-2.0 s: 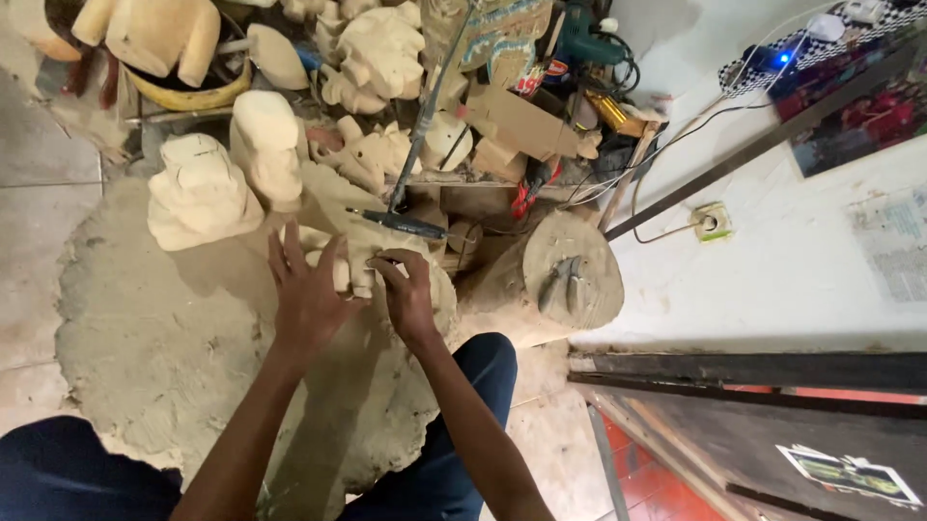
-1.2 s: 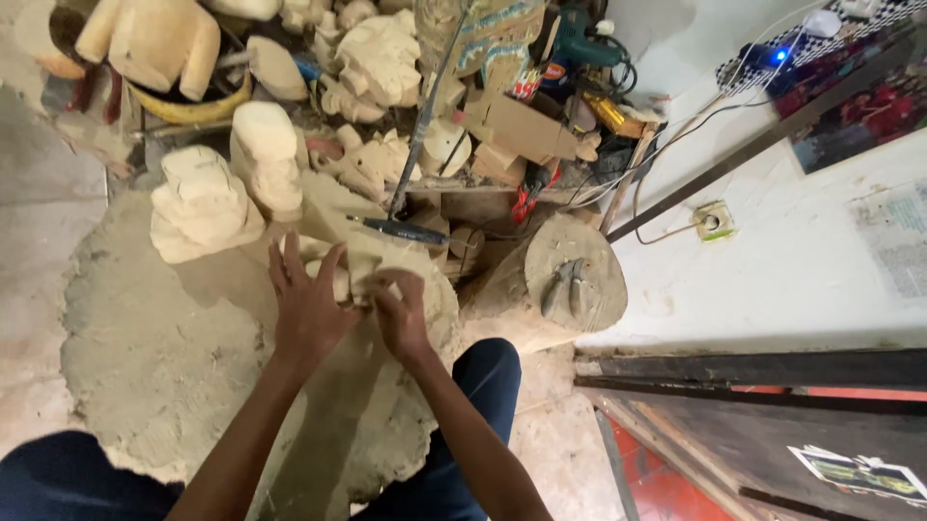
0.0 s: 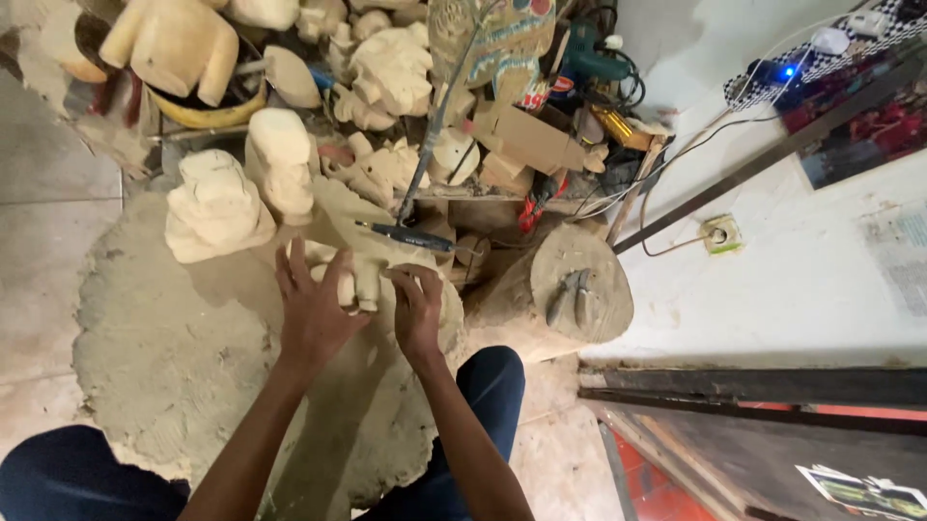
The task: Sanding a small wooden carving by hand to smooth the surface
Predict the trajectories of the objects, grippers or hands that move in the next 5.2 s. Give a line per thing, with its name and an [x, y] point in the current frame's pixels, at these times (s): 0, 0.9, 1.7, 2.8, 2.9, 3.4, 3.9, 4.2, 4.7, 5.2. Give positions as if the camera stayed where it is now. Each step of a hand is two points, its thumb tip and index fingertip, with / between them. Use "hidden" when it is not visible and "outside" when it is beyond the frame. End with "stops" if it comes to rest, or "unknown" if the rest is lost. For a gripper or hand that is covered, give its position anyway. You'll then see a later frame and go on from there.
small piece of sandpaper: [388, 274] [381, 281] [378, 293] [380, 295] [386, 289] [376, 286] [378, 276] [379, 278] [373, 274] [367, 264]
left hand: [368, 310]/[346, 250] [374, 311]/[339, 251] [367, 313]/[338, 251] [372, 311]/[340, 250] [371, 314]/[339, 250] [371, 306]/[336, 242] [367, 309]/[339, 243] [364, 313]/[344, 242] [368, 305]/[337, 237] [358, 303]/[327, 235]
right hand: [395, 277]/[385, 274] [382, 289]/[374, 282] [383, 295]/[372, 294] [392, 297]/[382, 288] [392, 290]/[384, 285] [380, 288]/[372, 283] [382, 283]/[376, 277] [384, 282]/[378, 275] [378, 276]/[366, 268] [375, 267]/[364, 260]

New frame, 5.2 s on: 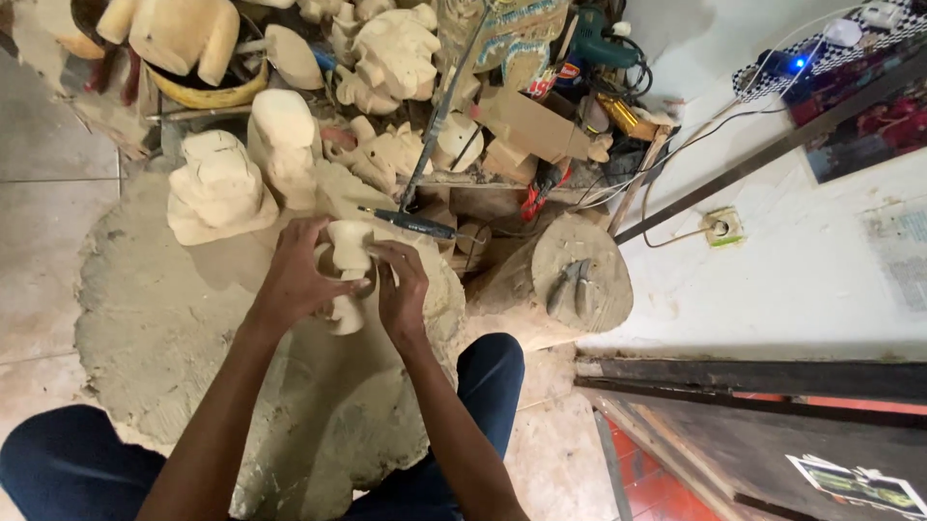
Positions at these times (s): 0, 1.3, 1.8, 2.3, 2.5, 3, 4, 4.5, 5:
small piece of sandpaper: [371, 249] [372, 268] [366, 268] [365, 279] [379, 266] [375, 259] [374, 264] stops
left hand: [362, 288]/[330, 219] [369, 293]/[347, 227] [378, 294]/[356, 228] [371, 299]/[342, 235] [376, 300]/[344, 230] [360, 304]/[324, 233] [368, 294]/[359, 232] stops
right hand: [379, 252]/[368, 244] [378, 270]/[371, 269] [375, 269]/[363, 267] [370, 277]/[360, 279] [380, 272]/[372, 275] [378, 258]/[369, 252] [383, 262]/[369, 259] [369, 267]/[362, 263] [377, 267]/[369, 264]

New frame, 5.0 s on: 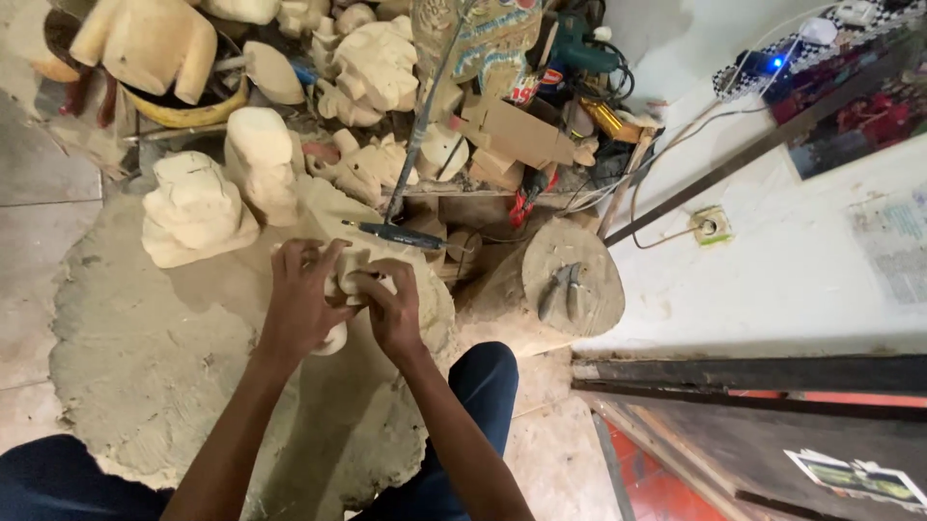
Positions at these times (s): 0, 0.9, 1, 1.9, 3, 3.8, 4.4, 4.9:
small wooden figure carving: [342, 281] [340, 282] [344, 284] [346, 282] [346, 286] [309, 301] [315, 294] [319, 300]
small piece of sandpaper: [352, 282] [358, 274] [369, 272] [380, 272] [373, 270] [329, 287] [333, 272] [345, 263]
left hand: [356, 305]/[341, 245] [355, 306]/[343, 243] [362, 309]/[342, 247] [364, 310]/[342, 242] [365, 307]/[333, 246] [299, 341]/[266, 282] [293, 302]/[299, 223] [327, 300]/[346, 271]
right hand: [360, 282]/[352, 279] [360, 285]/[351, 281] [373, 275]/[365, 273] [383, 273]/[375, 265] [381, 274]/[367, 266] [336, 297]/[324, 290] [335, 296]/[325, 286] [332, 309]/[324, 290]

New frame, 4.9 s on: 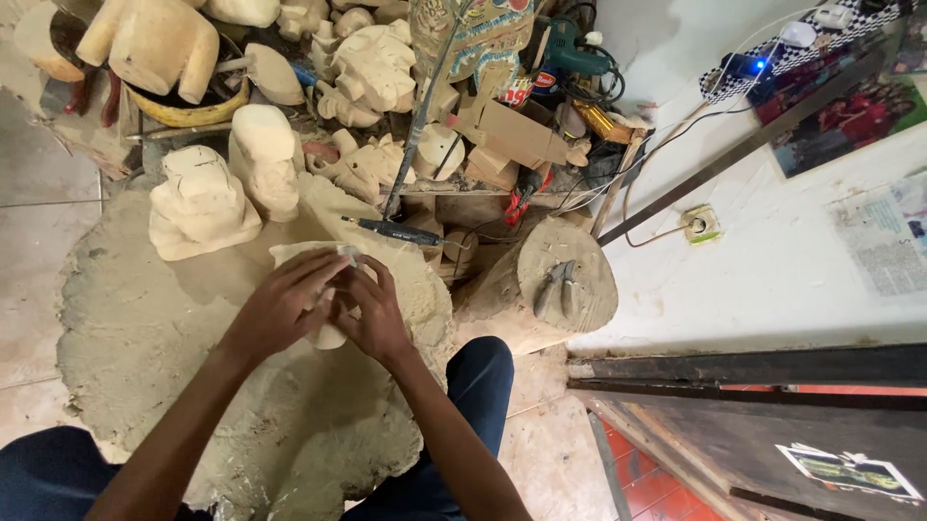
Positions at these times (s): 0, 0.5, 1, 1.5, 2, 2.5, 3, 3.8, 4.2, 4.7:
small wooden figure carving: [322, 292] [334, 291] [342, 286] [341, 278] [345, 286] [343, 287] [342, 284] [338, 275] stops
small piece of sandpaper: [348, 256] [335, 263] [338, 265] [322, 258] [337, 266] [322, 269] [321, 271] [318, 269] [318, 264] [321, 259]
left hand: [331, 291]/[348, 263] [311, 295]/[319, 267] [337, 286]/[341, 260] [328, 272]/[339, 255] [346, 283]/[359, 262] [334, 295]/[347, 267] [330, 291]/[349, 272] [333, 292]/[346, 269] [330, 288]/[342, 263] [324, 277]/[345, 256]
right hand: [334, 302]/[326, 283] [308, 340]/[338, 277] [355, 300]/[356, 257] [337, 308]/[361, 262] [338, 312]/[367, 267] [336, 311]/[362, 269] [337, 316]/[361, 269] [337, 310]/[360, 268] [339, 307]/[370, 271] [340, 308]/[375, 269]

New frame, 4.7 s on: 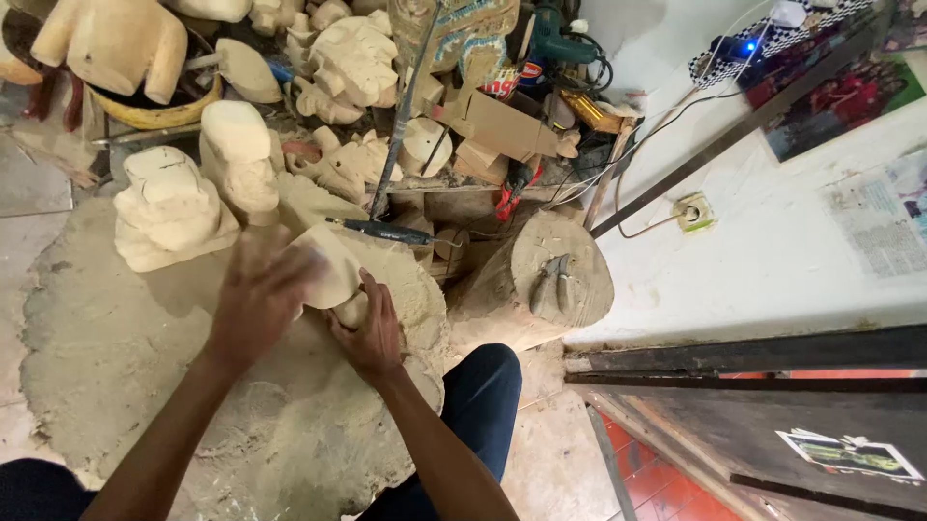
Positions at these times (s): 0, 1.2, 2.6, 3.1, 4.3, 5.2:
small piece of sandpaper: [304, 263] [282, 270] [308, 243] [318, 241] [304, 262] [315, 274]
left hand: [308, 282]/[329, 259] [297, 289]/[299, 257] [322, 263]/[334, 249] [329, 256]/[340, 248] [314, 283]/[323, 265] [319, 299]/[335, 278]

